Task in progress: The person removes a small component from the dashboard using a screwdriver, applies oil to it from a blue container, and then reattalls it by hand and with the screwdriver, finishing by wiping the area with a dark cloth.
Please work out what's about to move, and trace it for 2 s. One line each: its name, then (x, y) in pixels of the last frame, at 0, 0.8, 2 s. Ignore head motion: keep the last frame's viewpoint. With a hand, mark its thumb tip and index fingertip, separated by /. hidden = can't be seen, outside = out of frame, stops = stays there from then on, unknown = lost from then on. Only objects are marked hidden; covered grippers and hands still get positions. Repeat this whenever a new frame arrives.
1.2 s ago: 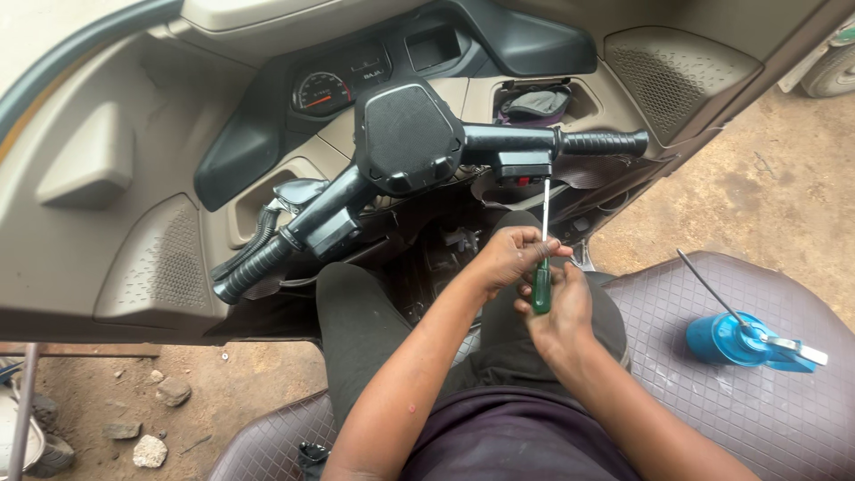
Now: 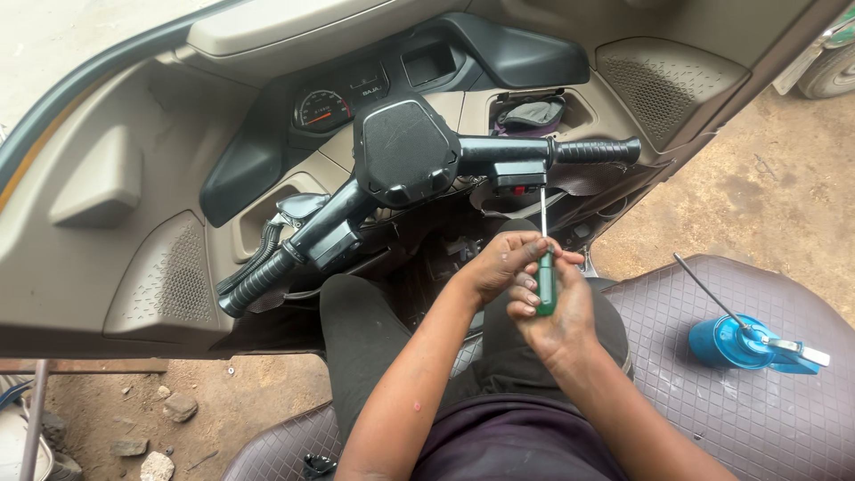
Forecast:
right hand: (553, 257)/(534, 268) (568, 262)/(550, 265) (562, 261)/(554, 264)

